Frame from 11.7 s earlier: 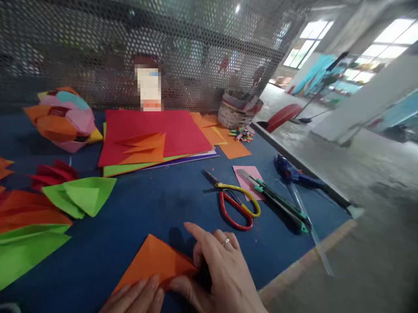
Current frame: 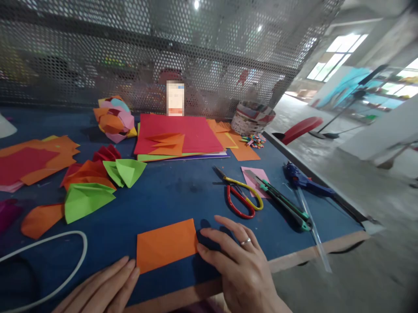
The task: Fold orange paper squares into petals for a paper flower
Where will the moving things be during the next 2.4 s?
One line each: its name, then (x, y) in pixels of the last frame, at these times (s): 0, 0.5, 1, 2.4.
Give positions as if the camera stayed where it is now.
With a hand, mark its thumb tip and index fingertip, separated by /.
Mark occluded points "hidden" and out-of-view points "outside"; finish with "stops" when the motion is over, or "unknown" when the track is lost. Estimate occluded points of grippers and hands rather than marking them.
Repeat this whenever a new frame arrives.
orange paper square: (167, 246) (159, 250) (152, 263) (157, 274)
right hand: (218, 252)/(196, 249) (159, 258)/(159, 218) (177, 252)/(155, 236) (174, 285)/(174, 294)

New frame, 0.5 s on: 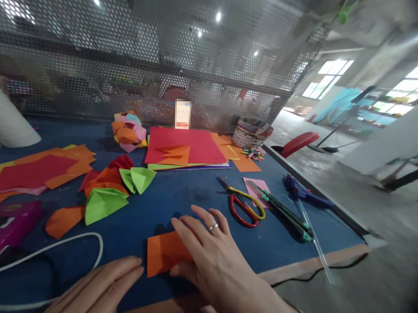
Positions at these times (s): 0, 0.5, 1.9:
orange paper square: (170, 252) (167, 262) (171, 272)
right hand: (171, 260)/(171, 222) (189, 252)/(168, 237) (188, 280)/(187, 292)

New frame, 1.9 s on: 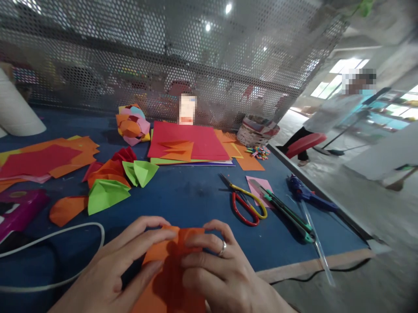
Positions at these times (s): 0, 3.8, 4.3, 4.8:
orange paper square: (171, 265) (170, 241) (172, 243) (175, 239)
right hand: (189, 274)/(186, 285) (175, 247)/(191, 205) (203, 239)/(211, 205) (205, 239)/(211, 206)

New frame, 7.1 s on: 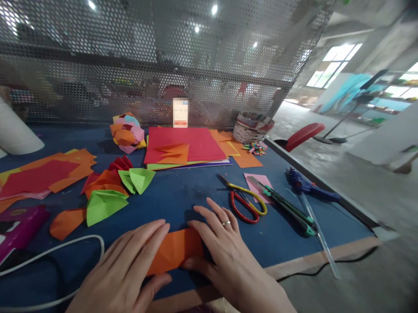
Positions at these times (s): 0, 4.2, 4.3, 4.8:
right hand: (188, 259)/(188, 225) (200, 263)/(187, 253) (193, 275)/(183, 261) (189, 292)/(177, 281)

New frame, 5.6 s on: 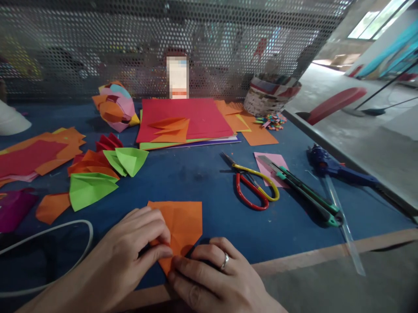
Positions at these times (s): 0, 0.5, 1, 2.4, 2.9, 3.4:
orange paper square: (178, 230) (178, 228) (175, 228) (172, 229) (170, 231) (168, 233)
left hand: (168, 241)/(161, 251) (168, 240)/(160, 244) (166, 237)/(145, 237) unknown
right hand: (175, 276)/(169, 273) (169, 259)/(169, 266) (170, 255)/(169, 266) (166, 263)/(167, 270) (229, 224)/(195, 209) (201, 218)/(182, 210)

